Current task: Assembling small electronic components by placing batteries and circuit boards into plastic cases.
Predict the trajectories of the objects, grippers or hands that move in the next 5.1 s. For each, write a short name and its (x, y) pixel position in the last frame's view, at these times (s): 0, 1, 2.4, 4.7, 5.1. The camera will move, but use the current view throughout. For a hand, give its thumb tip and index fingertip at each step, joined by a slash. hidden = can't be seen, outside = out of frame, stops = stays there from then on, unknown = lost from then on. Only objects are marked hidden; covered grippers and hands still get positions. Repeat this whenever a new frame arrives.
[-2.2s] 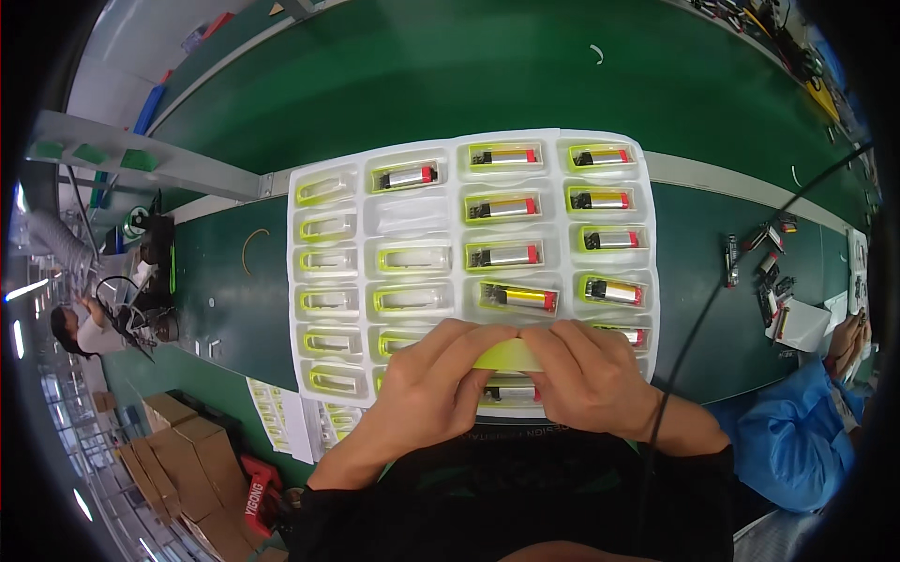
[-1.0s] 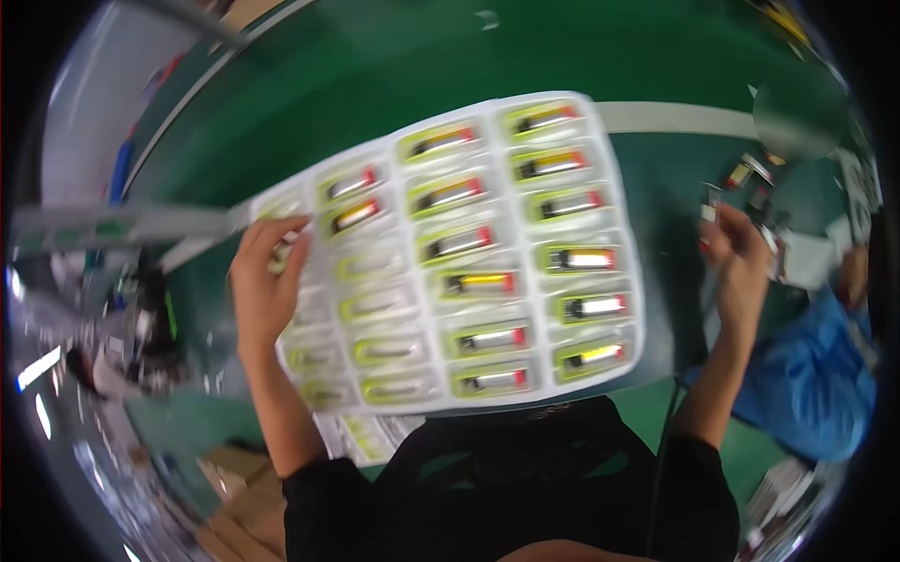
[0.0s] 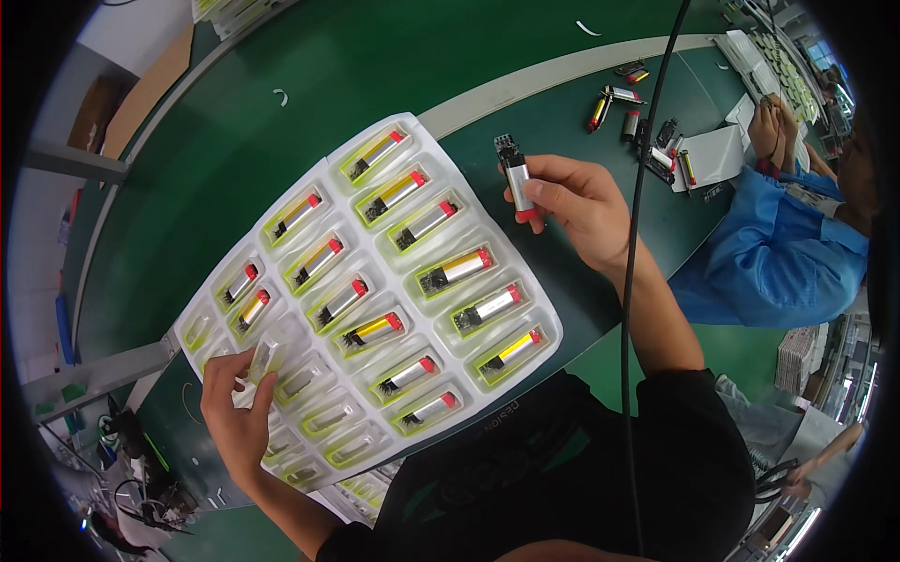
green-white plastic case: (262, 361) hidden (310, 315) (359, 309) (365, 303)
red-capped battery with circuit board: (515, 178) (514, 167) (383, 250) (377, 307) (382, 306)
right hand: (529, 185)/(504, 175) (507, 188)/(506, 146) (374, 286)/(357, 230) (366, 307)/(367, 285) (369, 305)/(370, 291)

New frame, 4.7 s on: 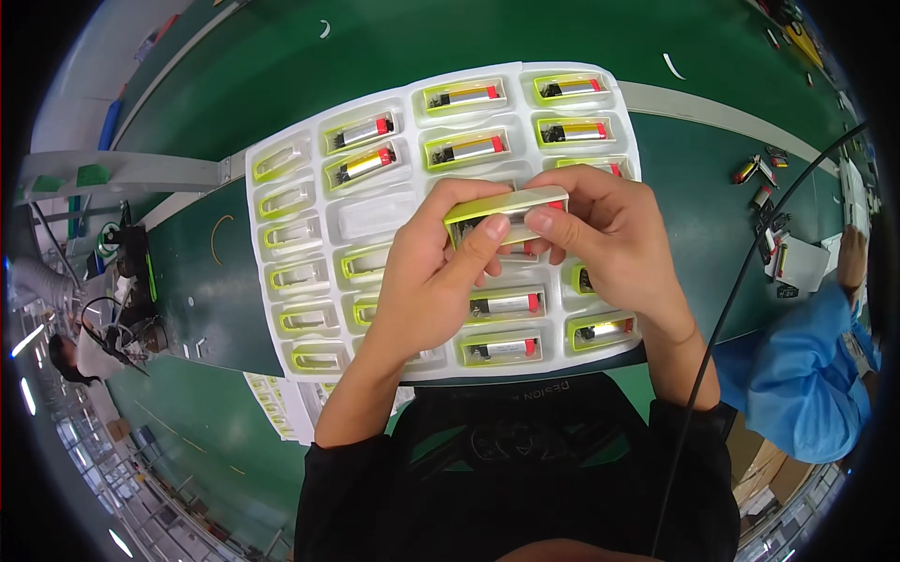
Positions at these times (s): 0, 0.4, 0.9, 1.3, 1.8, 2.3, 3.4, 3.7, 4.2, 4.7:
green-white plastic case: (506, 216) (509, 214) (503, 230) (509, 252) (495, 253) (392, 219) (360, 216) stops
green-white plastic case: (366, 263) (366, 263) (366, 263) (366, 263) (366, 263) (366, 263) (366, 263) (366, 263) (348, 247) (460, 193)
red-capped battery with circuit board: (512, 225) (511, 227) (504, 230) (497, 233) (489, 237) hidden (376, 214) (376, 214) (376, 214) hidden
red-capped battery with circuit board: hidden hidden (784, 92) (784, 92) (784, 92) (784, 92) (784, 92) (769, 76) (760, 83) (623, 116)
left hand: (501, 220)/(502, 197) (493, 222)/(496, 199) (489, 240)/(499, 215) (505, 262)/(503, 232) (494, 291)/(476, 215) (365, 233)/(358, 202) (351, 250)/(341, 242) (359, 296)/(352, 260) (349, 277)/(336, 239) (440, 215)/(441, 158)
right hand: (527, 216)/(523, 198) (521, 217)/(520, 205) (530, 245)/(520, 214) (533, 268)/(529, 228) (538, 258)/(527, 219) (575, 224)/(587, 177) (739, 106)/(748, 105) (741, 75)/(754, 84) (655, 83)/(659, 65) (564, 171)/(550, 123)

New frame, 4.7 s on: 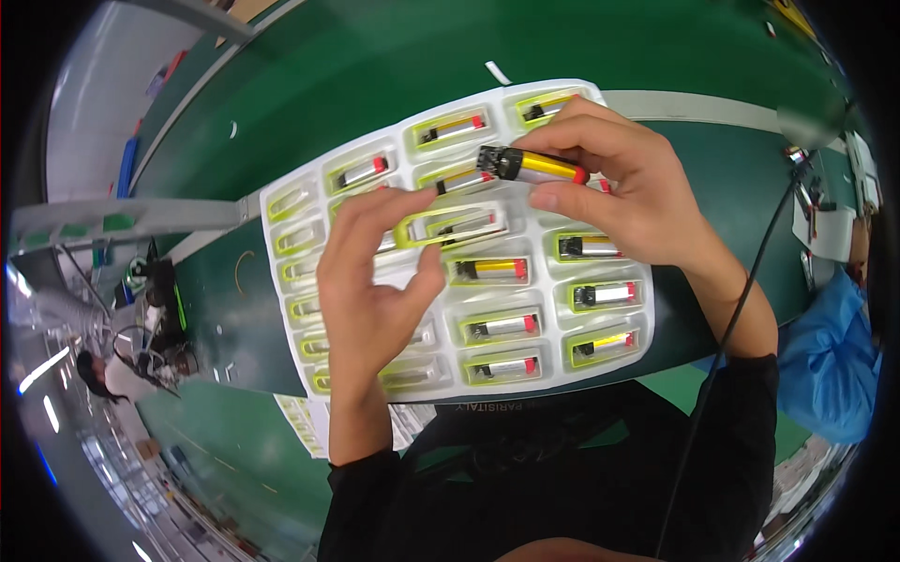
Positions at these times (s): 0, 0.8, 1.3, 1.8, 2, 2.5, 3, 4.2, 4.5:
green-white plastic case: (450, 225) (464, 220) (503, 237) (487, 218) (491, 222) (467, 227) (470, 223) (486, 297) (436, 305)
red-capped battery with circuit board: (532, 166) (491, 195) (481, 232) (471, 211) (474, 218) hidden hidden hidden (422, 291)
left hand: (431, 248)/(424, 197) (465, 267)/(434, 197) (489, 280)/(477, 209) (474, 261)/(459, 190) (476, 263)/(463, 196) (456, 239)/(453, 214) (451, 237)/(450, 207) (465, 316)/(464, 284) (397, 311)/(387, 282)
right hand: (539, 198)/(522, 152) (547, 216)/(529, 169) (540, 261)/(517, 212) (527, 220)/(514, 174) (510, 222)/(502, 190) (495, 240)/(492, 197) (497, 237)/(486, 206) (509, 318)/(492, 277) (497, 294)/(463, 265)

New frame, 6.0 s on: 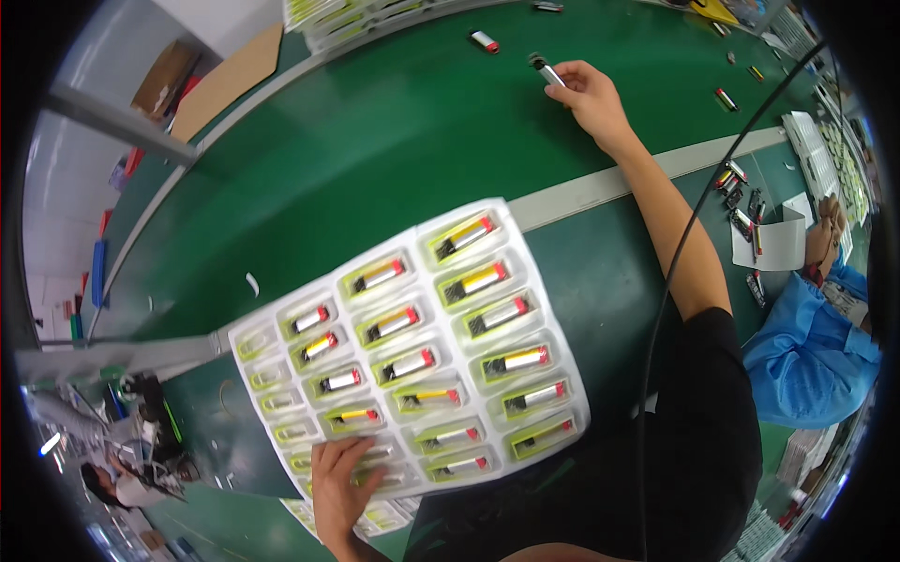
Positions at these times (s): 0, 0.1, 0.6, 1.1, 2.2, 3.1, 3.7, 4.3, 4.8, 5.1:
green-white plastic case: (371, 452) (365, 454) (288, 454) (316, 428) (348, 412) (368, 386) (367, 395) (368, 377) (347, 416) (342, 435)
red-capped battery with circuit board: (548, 73) (544, 89) (497, 253) (385, 376) (367, 388) hidden hidden hidden (346, 390) (348, 413)
left hand: (380, 472)/(369, 445) (372, 471)/(363, 445) (289, 429)/(284, 373) (372, 415)/(333, 356) (388, 396)/(368, 351) (362, 370)/(362, 344) (367, 376)/(367, 353) (371, 369)/(360, 351) (355, 395)/(312, 376) (355, 414)/(303, 399)
right hand: (555, 89)/(554, 77) (538, 121)/(538, 105) (479, 305)/(449, 249) (406, 402)/(377, 371) (406, 381)/(375, 377) (395, 363)/(380, 336) (402, 374)/(387, 350) (413, 351)/(399, 337) (404, 370)/(383, 361) (410, 393)/(387, 381)

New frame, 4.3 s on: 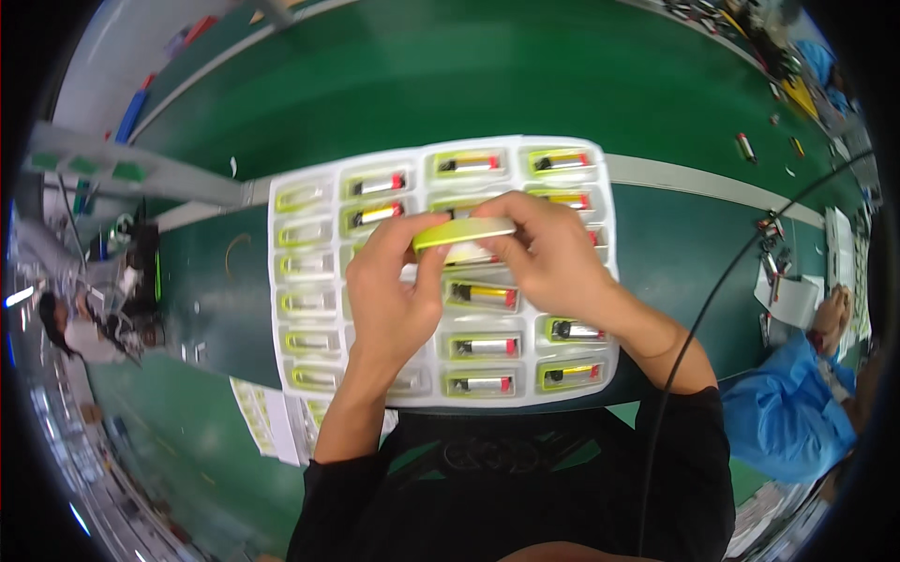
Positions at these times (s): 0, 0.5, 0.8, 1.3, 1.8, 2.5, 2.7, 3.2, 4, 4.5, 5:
green-white plastic case: (464, 232) (449, 251) (437, 271) (340, 331) (402, 346) stops
green-white plastic case: (409, 381) (409, 381) (409, 381) (409, 381) (409, 381) (362, 395) (331, 394) (326, 379) (476, 273) (464, 235) (464, 248)
red-capped battery with circuit board: hidden (442, 232) (436, 256) (348, 334) (406, 347) stops
red-capped battery with circuit board: (754, 100) (754, 100) (754, 100) (754, 100) (754, 100) (754, 100) (754, 100) (736, 100) (666, 182) (551, 199) (498, 246)
left hand: (439, 244)/(439, 220) (426, 257)/(396, 214) (414, 281)/(372, 239) (350, 346)/(341, 319) (373, 358)/(369, 338) (361, 411)/(355, 382) (315, 402)/(310, 375) (298, 375)/(306, 338) (429, 300)/(460, 220) (447, 279)/(447, 209) (467, 282)/(459, 213)
right hand: (490, 240)/(482, 221) (493, 244)/(489, 218) (490, 270)/(494, 235) (593, 170)/(597, 132) (730, 138)/(741, 137) (733, 115)/(736, 118) (729, 104)/(738, 100) (724, 106)/(734, 104) (628, 206)/(610, 172) (549, 238)/(545, 193) (531, 272)/(511, 217)

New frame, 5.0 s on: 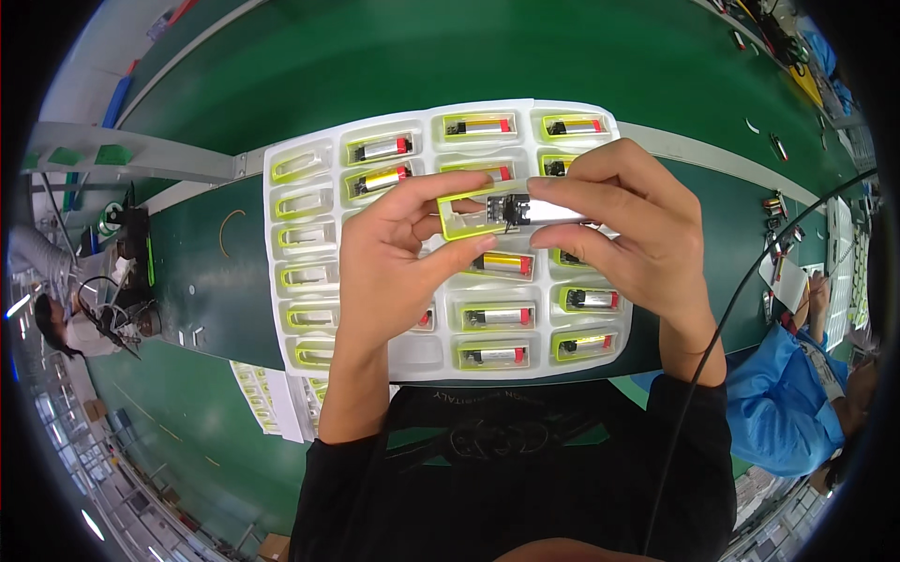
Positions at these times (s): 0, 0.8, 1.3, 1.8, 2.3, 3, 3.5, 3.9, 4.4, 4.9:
green-white plastic case: (487, 212) (493, 209) (490, 193) (503, 192) (486, 216) (487, 210) (403, 367) (403, 353) stops
green-white plastic case: (300, 164) (300, 164) (300, 164) (300, 164) (300, 164) (300, 164) (300, 164) (300, 164) (300, 164) (284, 147)
red-capped battery with circuit board: (539, 211) (492, 204) (493, 190) hidden hidden hidden (410, 373) (406, 353) stops
red-capped battery with circuit board: (778, 148) (778, 148) (778, 148) (778, 148) (778, 148) (778, 148) (752, 125) (730, 109) (637, 106) (519, 138)
left hand: (488, 248)/(479, 176) (495, 243)/(484, 173) (472, 206)/(467, 157) (479, 203)/(479, 173) (478, 232)/(476, 196) (454, 231)/(466, 196) (378, 374)/(381, 352) (371, 370)/(370, 353) (284, 221)/(281, 197) (279, 166)/(274, 134)
right hand: (556, 239)/(541, 181) (539, 222)/(523, 191) (516, 200)/(520, 164) (518, 199)/(513, 178) (510, 237)/(501, 200) (510, 223)/(503, 195) (660, 111)/(657, 100) (728, 108)/(737, 100) (616, 106)/(623, 84) (522, 163)/(506, 122)

